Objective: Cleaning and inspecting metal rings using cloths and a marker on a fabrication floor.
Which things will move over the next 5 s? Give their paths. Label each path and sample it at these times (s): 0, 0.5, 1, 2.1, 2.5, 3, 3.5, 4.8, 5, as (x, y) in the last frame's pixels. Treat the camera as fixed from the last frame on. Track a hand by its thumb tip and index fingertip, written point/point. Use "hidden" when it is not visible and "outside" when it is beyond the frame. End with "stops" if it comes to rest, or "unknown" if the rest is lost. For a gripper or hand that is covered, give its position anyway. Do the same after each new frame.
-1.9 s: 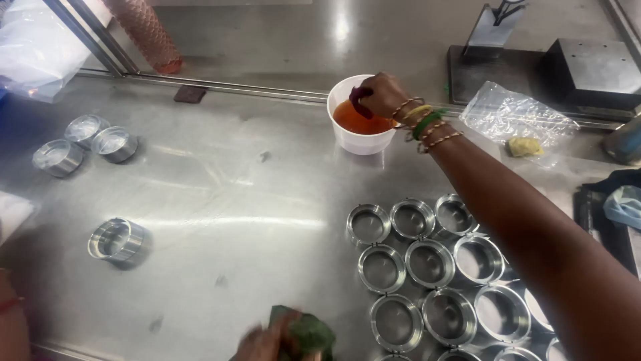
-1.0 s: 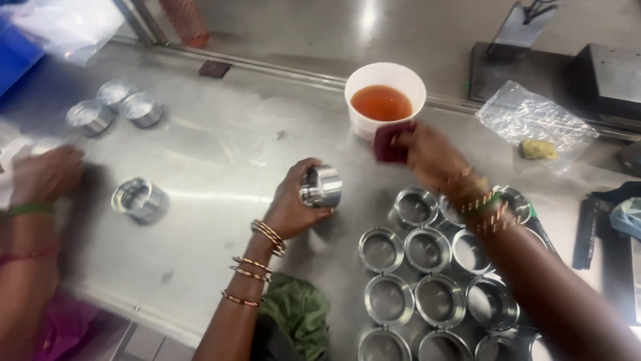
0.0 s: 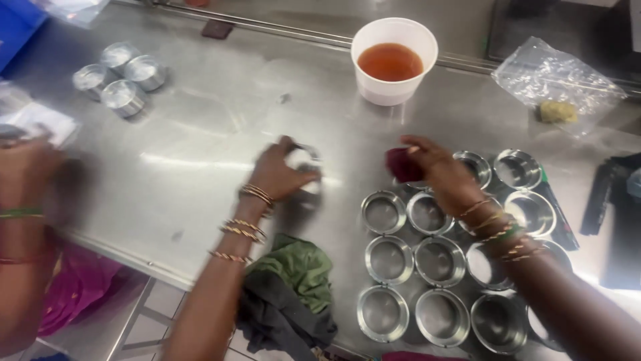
maroon scouring pad: (403, 164) (440, 183) (365, 213) (382, 53) (401, 45) (392, 175) (418, 154) (392, 201) (400, 183)
steel ring: (303, 162) (215, 116) (215, 116) (215, 116) (215, 116) hidden hidden hidden hidden
steel ring: (384, 213) (386, 207) (372, 204) (256, 141) stops
steel ring: (429, 212) (429, 212) hidden (397, 202) (396, 201) (373, 174) (358, 160) (190, 101) (190, 101)
steel ring: (417, 168) (417, 168) (417, 168) (417, 168) (417, 168) (417, 168) (417, 168) (397, 194) (368, 179)
left hand: (317, 176)/(295, 145) (403, 235)/(377, 188) (373, 221)/(362, 183) (401, 218)/(375, 163) (403, 233)/(385, 185) (372, 206)/(376, 159) (374, 176)/(352, 143) (388, 179)/(362, 162) (391, 193)/(371, 163)
right hand: (414, 150)/(402, 141) (447, 173)/(436, 164) (380, 201)/(361, 192) (387, 52)/(380, 31) (398, 38)/(398, 33) (388, 148)/(367, 150) (435, 137)/(422, 126) (411, 159)/(387, 161) (408, 163)/(392, 158)

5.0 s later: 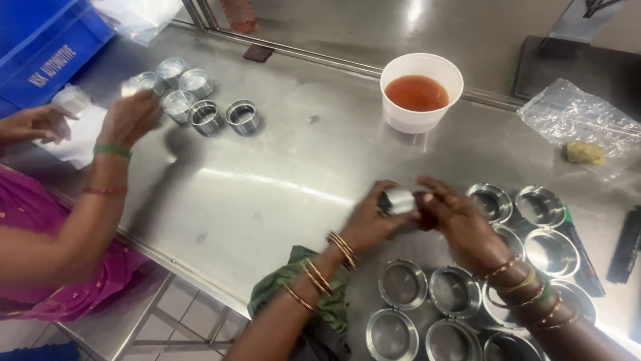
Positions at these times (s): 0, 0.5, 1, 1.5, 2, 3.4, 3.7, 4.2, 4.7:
maroon scouring pad: (425, 210) (478, 206) (449, 213) (499, 219) (472, 214) (510, 228) (502, 244) (525, 260) (522, 258)
green and grey cloth: (298, 303) (298, 303) (311, 270) (200, 181) (282, 199) (222, 162) (207, 207) (379, 205) (264, 222)
steel ring: (397, 202) (164, 178) stops
left hand: (415, 219)/(397, 186) (322, 246)/(295, 199) (348, 317)/(325, 266) (217, 203)/(205, 173) (316, 232)/(288, 191) (246, 173)/(215, 150) (239, 194)/(193, 195) (404, 243)/(377, 180) (304, 243)/(254, 202)
right hand: (435, 191)/(419, 184) (500, 190)/(479, 181) (465, 195)/(446, 186) (512, 203)/(496, 195) (491, 197)/(470, 189) (536, 213)/(505, 207) (528, 227)/(497, 215) (551, 248)/(523, 229) (544, 246)/(519, 230)

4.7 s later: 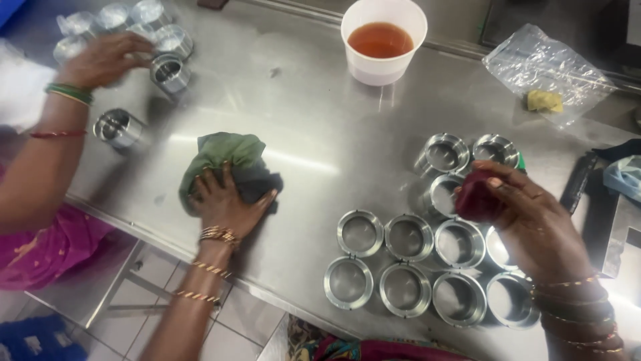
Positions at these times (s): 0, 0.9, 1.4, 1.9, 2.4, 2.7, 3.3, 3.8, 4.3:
maroon scouring pad: (478, 197) (502, 197) (455, 185) (443, 184) (455, 189) (416, 186) (365, 216) (363, 220) (446, 185)
green and grey cloth: (230, 172) (277, 160) (198, 101) (314, 94) (236, 210) (230, 222) stops
steel ring: (360, 233) (360, 233) (360, 233) (360, 233) (360, 233) (350, 223) (375, 206) (369, 214) (279, 134)
left hand: (278, 198)/(226, 160) (292, 205)/(278, 151) (243, 107)/(195, 86) (350, 127)/(325, 89) (259, 250)/(238, 198) (366, 255)/(351, 197) (367, 207)/(349, 187) (364, 189)/(356, 200) (298, 152)/(277, 121)
right hand: (498, 183)/(477, 171) (527, 182)/(507, 169) (472, 172)/(456, 154) (457, 172)/(444, 160) (475, 181)/(460, 168) (432, 176)/(418, 167) (380, 180)/(363, 177) (389, 187)/(366, 179) (463, 191)/(448, 171)

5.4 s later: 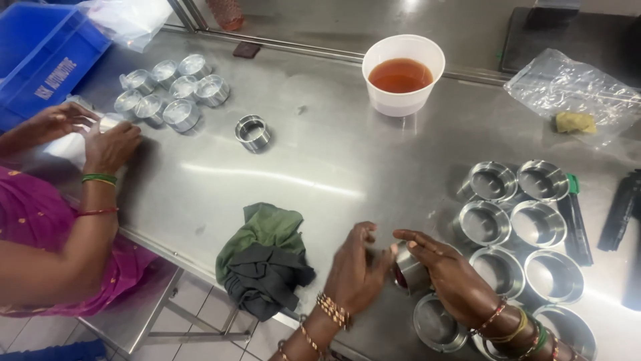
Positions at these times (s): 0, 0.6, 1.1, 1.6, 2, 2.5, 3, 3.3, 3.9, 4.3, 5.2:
maroon scouring pad: (400, 274) (460, 180) (403, 71) (439, 64) (515, 162) (412, 252) (408, 268) (393, 251) (573, 214) (568, 219) (412, 226)
steel ring: (411, 267) (310, 168) (223, 131) stops
steel ring: (438, 266) (438, 266) (438, 266) (438, 266) (445, 260) (426, 244) (421, 263) (403, 245) (276, 115) stops
steel ring: (485, 223) (485, 223) (485, 223) (485, 223) (485, 223) (485, 223) (485, 223) (485, 223) (485, 223) (507, 224) (385, 239)
left hand: (394, 248)/(372, 226) (326, 181)/(308, 147) (264, 132)/(235, 101) (439, 283)/(428, 231) (457, 297)/(435, 241) (440, 261)/(409, 218) (410, 236)/(402, 256) (429, 265)/(403, 218) (359, 158)/(333, 117) (466, 254)/(498, 206) (393, 268)/(374, 210)
right hand: (412, 243)/(392, 238) (462, 167)/(453, 156) (400, 69)/(400, 61) (436, 53)/(434, 57) (528, 151)/(514, 159) (435, 219)/(412, 214) (435, 235)/(413, 225) (420, 244)/(406, 217) (597, 211)/(577, 190) (589, 214)/(569, 194) (416, 223)/(403, 204)

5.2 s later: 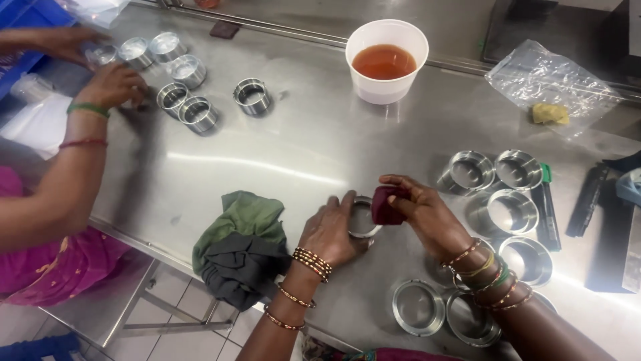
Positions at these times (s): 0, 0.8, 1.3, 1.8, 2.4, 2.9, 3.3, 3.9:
maroon scouring pad: (388, 205) (385, 237) (408, 200) (402, 186) (379, 227) (407, 196) (468, 168) (411, 204)
steel ring: (361, 217) (395, 225) (363, 197) (233, 136) stops
steel ring: (471, 170) (471, 170) (471, 170) (433, 189) (378, 215) (383, 190) (300, 116) (300, 116)
steel ring: (518, 169) (518, 169) (518, 169) (518, 169) (518, 169) (518, 169) (470, 183) (405, 201)
left hand: (370, 246)/(350, 190) (371, 212)/(367, 235) (378, 201)/(363, 187) (376, 215)/(350, 153) (383, 233)/(371, 193) (392, 211)/(376, 175) (372, 186)/(344, 138) (395, 226)/(393, 178)
right hand: (392, 202)/(379, 184) (400, 201)/(378, 200) (419, 194)/(407, 178) (404, 171)/(390, 159) (398, 194)/(378, 189) (414, 187)/(399, 173) (479, 152)/(469, 143) (415, 183)/(394, 177)

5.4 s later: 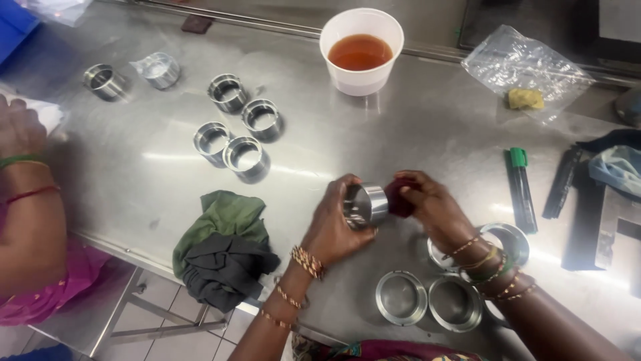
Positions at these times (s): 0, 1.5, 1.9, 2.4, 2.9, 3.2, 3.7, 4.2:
maroon scouring pad: (401, 197) (458, 223) (388, 222) (387, 215) (382, 236) (461, 203) (422, 234) (399, 227)
steel ring: (261, 118) (193, 102) (189, 99) (189, 99) (189, 99) (189, 99) (189, 99) hidden
steel ring: (366, 204) (232, 104) (223, 102) stops
steel ring: (446, 251) (446, 251) (413, 232) (376, 211) (389, 226) (356, 175) (268, 127) (268, 127)
steel ring: (503, 246) (503, 246) (503, 246) (503, 246) (503, 246) (503, 246) (443, 231) (393, 219)
left hand: (375, 231)/(352, 179) (251, 115)/(218, 90) (367, 247)/(355, 173) (373, 232)/(383, 198) (415, 242)/(388, 197) (370, 186)/(348, 161) (374, 230)/(358, 168) (388, 244)/(399, 206)
right hand: (407, 186)/(396, 175) (463, 206)/(454, 182) (389, 211)/(379, 188) (392, 193)/(373, 188) (397, 199)/(378, 191) (473, 189)/(457, 166) (431, 216)/(417, 205) (410, 205)/(391, 199)

